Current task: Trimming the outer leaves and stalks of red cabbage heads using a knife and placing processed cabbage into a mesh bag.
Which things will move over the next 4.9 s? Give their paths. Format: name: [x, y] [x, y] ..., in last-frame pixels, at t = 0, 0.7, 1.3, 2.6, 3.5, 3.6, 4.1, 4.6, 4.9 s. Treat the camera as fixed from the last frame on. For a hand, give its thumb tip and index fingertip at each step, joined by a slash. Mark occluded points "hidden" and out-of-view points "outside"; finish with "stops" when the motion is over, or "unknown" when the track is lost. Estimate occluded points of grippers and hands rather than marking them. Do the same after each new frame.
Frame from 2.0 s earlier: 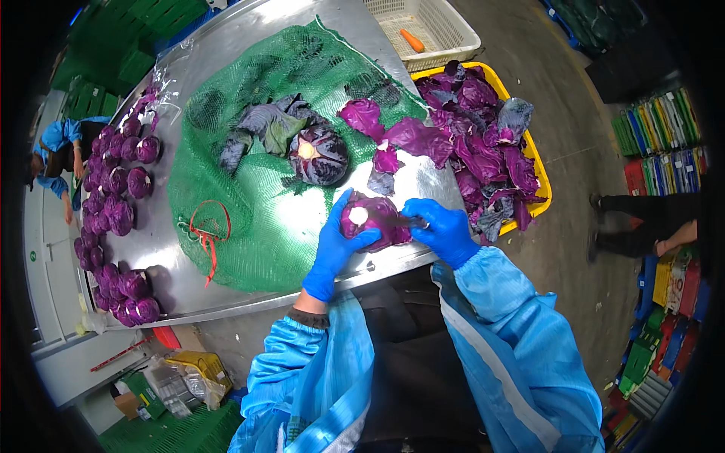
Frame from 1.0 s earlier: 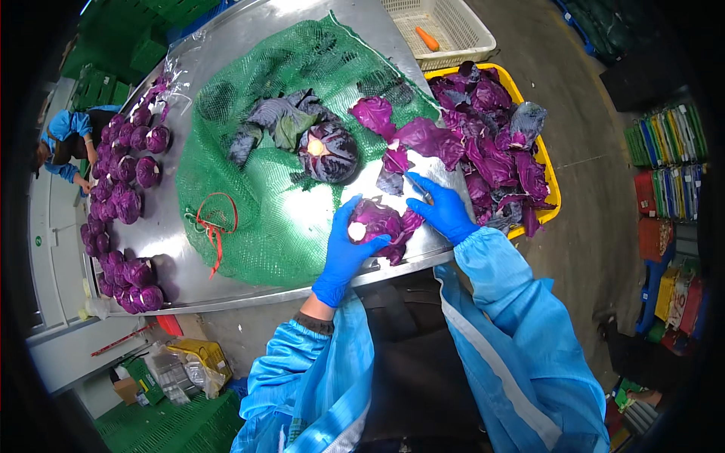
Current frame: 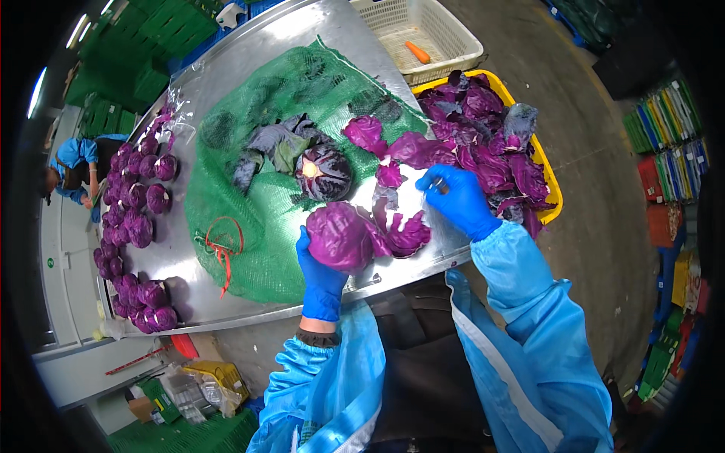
red cabbage head: [339, 236] [341, 249] [263, 263] hidden hidden hidden hidden hidden hidden
red cabbage head: [324, 173] [324, 173] [324, 173] [341, 191] [389, 200] [387, 199] [389, 208] stops
knife: [438, 186] [424, 169] [403, 187] hidden [411, 203] [411, 206] [414, 201] [418, 207] [425, 192]
purple cabbage leaf: [406, 233] [397, 208] [362, 207] hidden hidden hidden hidden hidden hidden
left hand: [302, 233]/[328, 210] [354, 242]/[354, 224] [260, 262]/[265, 237] [333, 191]/[315, 171] [403, 223]/[376, 175] [403, 223]/[376, 175] [402, 232]/[370, 183] [404, 242]/[368, 188] [411, 231]/[365, 185]
right hand: [419, 195]/[417, 186] [414, 185]/[413, 178] [395, 206]/[393, 197] [358, 207]/[370, 187] [418, 226]/[423, 223] [417, 225]/[423, 222] [417, 219]/[412, 192] [415, 213]/[420, 185] [400, 210]/[404, 185]

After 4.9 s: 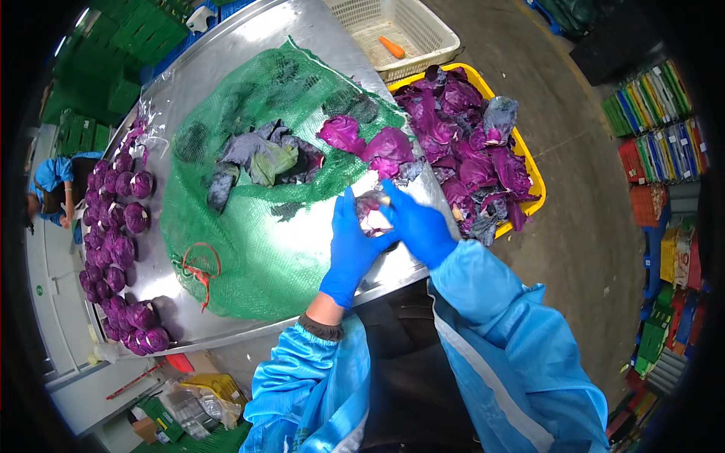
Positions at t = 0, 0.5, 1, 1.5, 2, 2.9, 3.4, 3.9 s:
red cabbage head: [373, 215] [369, 225] [387, 217] [385, 214] [387, 215] [392, 230] [390, 234] [381, 227]
knife: [408, 194] [416, 167] hidden hidden hidden [399, 188] [390, 183] [394, 206]
left hand: [396, 236]/[346, 191] [386, 252]/[338, 208] [396, 245]/[358, 190] [405, 233]/[350, 194] [405, 240]/[359, 187] [410, 259]/[366, 200] [412, 264]/[359, 209] [398, 252]/[356, 199]
right hand: [384, 215]/[386, 188] [406, 181]/[420, 156] [422, 209]/[431, 185] [392, 226]/[412, 211] [412, 219]/[417, 201] [392, 204]/[396, 183] [387, 188]/[395, 184] [390, 233]/[408, 187]

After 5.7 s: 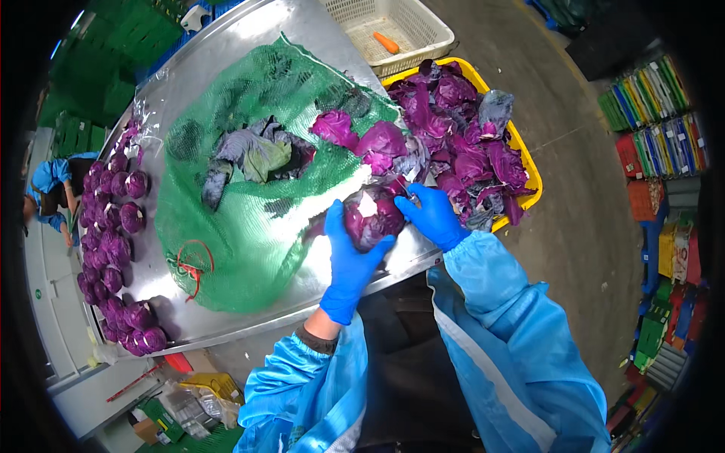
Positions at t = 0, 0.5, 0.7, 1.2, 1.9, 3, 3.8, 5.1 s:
red cabbage head: [373, 217] [367, 212] [366, 213] [374, 232] [367, 227] [330, 212] [315, 250] [333, 249]
knife: [412, 198] [373, 205] [373, 209] hidden hidden [394, 204] [339, 200] [448, 150]
left hand: [392, 241]/[336, 201] [400, 228]/[354, 190] [403, 228]/[361, 188] [389, 259]/[337, 208] [383, 252]/[335, 205] [348, 224]/[314, 192] [305, 241]/[321, 212] [337, 246]/[358, 218]
right hand: [392, 206]/[398, 192] [388, 218]/[396, 182] [387, 221]/[388, 189] [385, 182]/[397, 176] [415, 219]/[407, 200] [389, 231]/[400, 208] [346, 252]/[339, 221] [418, 190]/[422, 166]

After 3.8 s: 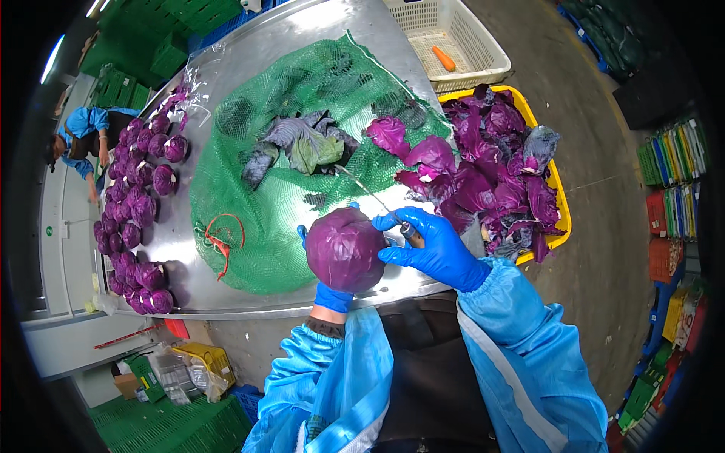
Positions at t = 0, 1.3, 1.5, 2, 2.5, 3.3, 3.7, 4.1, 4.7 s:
red cabbage head: [346, 249] [363, 252] [398, 265] [324, 263] [252, 241] [153, 199] stops
red cabbage head: [233, 117] [233, 117] [233, 117] [233, 117] [233, 117] [233, 117] [238, 125] [256, 149] [360, 233]
knife: [385, 207] [495, 179] [481, 190] [457, 209] [441, 188] [452, 195] [454, 202] [454, 205] [429, 202]
left hand: [342, 240]/[360, 214] [371, 250]/[397, 227] [341, 241]/[387, 226] [294, 271]/[322, 247] [222, 249]/[229, 231] [233, 156]/[228, 159] [238, 107]/[232, 107] [267, 151]/[248, 126] [350, 223]/[337, 210]
right hand: [383, 258]/[381, 227] [460, 212]/[468, 189] [421, 258]/[417, 215] [450, 194]/[448, 192] [429, 203]/[426, 202] [437, 212]/[436, 213] [440, 217]/[437, 216] [439, 215]/[435, 215] [417, 216]/[414, 214]

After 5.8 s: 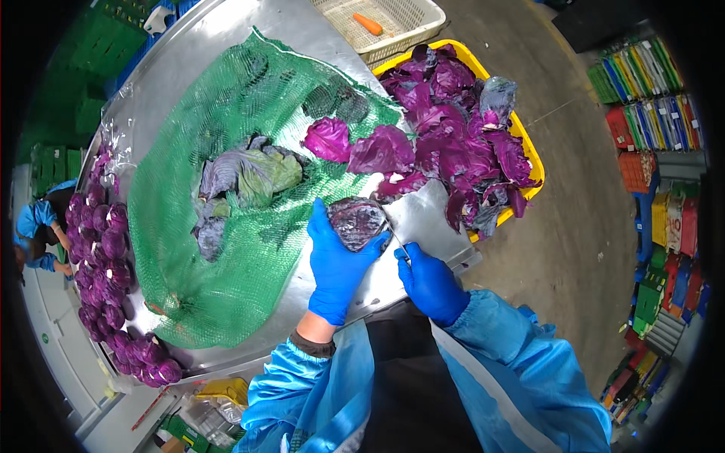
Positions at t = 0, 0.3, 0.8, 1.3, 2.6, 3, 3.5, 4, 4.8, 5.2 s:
red cabbage head: [356, 225] [358, 225] [367, 242] [358, 231] [372, 236] [367, 248] [370, 235] [370, 237] [361, 252] [358, 254]
knife: [397, 238] [391, 227] [413, 229] [365, 230] hidden hidden [372, 237] [374, 231] [377, 222] [393, 221]
left hand: [383, 237]/[318, 201] [387, 237]/[318, 201] [373, 264]/[326, 221] [388, 253]/[328, 208] [393, 263]/[337, 212] [379, 279]/[338, 222] [395, 253]/[340, 214] [402, 254]/[345, 218] [385, 283]/[329, 235] [376, 278]/[321, 234]
right hand: [399, 260]/[403, 252] [394, 245]/[401, 239] [412, 250]/[411, 216] [374, 249]/[381, 207] [395, 243]/[402, 205] [393, 217]/[397, 184] [389, 253]/[397, 214] [385, 223]/[390, 202] [373, 236]/[378, 225] [375, 233]/[379, 204]

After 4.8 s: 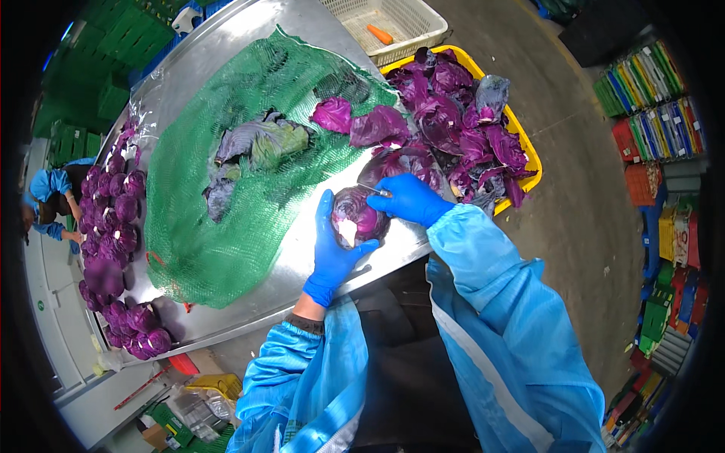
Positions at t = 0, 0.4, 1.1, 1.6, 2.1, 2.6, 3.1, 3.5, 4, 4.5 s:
red cabbage head: [359, 216] [355, 214] [366, 210] [369, 195] [379, 202] [359, 212] [352, 208] [351, 210] [350, 209] [362, 199]
knife: [376, 190] [391, 189] [383, 182] [371, 195] [403, 153] [410, 153] [379, 187] [377, 185] [409, 180] [376, 173]
purple cabbage leaf: hidden hidden hidden hidden [400, 168] [397, 172] [416, 163] [416, 163] [416, 163] hidden
left hand: [379, 243]/[330, 194] [371, 237]/[323, 193] [383, 234]/[336, 184] [395, 217]/[348, 171] [402, 218]/[346, 177] [376, 227]/[325, 192] unknown
right hand: [371, 200]/[378, 195] [373, 198]/[380, 173] [379, 200]/[387, 187] [386, 210]/[396, 172] [399, 165]/[404, 172] [414, 158]/[416, 182] [365, 197]/[371, 183] [363, 200]/[370, 188] [410, 208]/[411, 200] [375, 201]/[387, 173]

